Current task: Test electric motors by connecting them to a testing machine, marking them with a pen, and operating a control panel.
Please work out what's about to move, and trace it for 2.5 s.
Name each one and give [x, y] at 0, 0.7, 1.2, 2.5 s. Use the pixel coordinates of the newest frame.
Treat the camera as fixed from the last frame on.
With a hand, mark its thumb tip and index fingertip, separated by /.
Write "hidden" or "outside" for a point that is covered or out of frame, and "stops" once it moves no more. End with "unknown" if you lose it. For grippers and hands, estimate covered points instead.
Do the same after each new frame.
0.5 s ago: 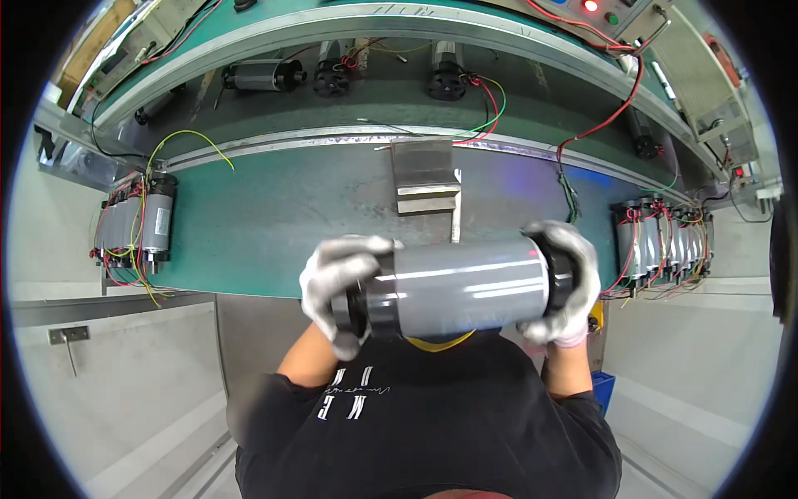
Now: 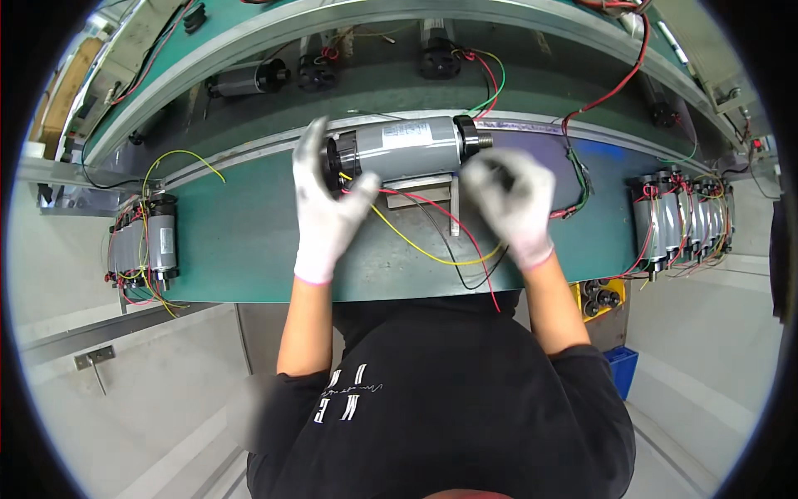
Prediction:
test leads with red and black alligator clips: [564, 212] [558, 213] [579, 208] [572, 249]
red and black motor wires: [468, 237] [487, 285] [508, 214] [500, 238]
left hand: [349, 160]/[324, 130] [538, 340]/[536, 335] [513, 216]/[514, 223] [501, 247]/[507, 229]
right hand: [462, 173]/[478, 147] [577, 218]/[571, 198] [595, 223]/[593, 196] [586, 250]/[581, 221]

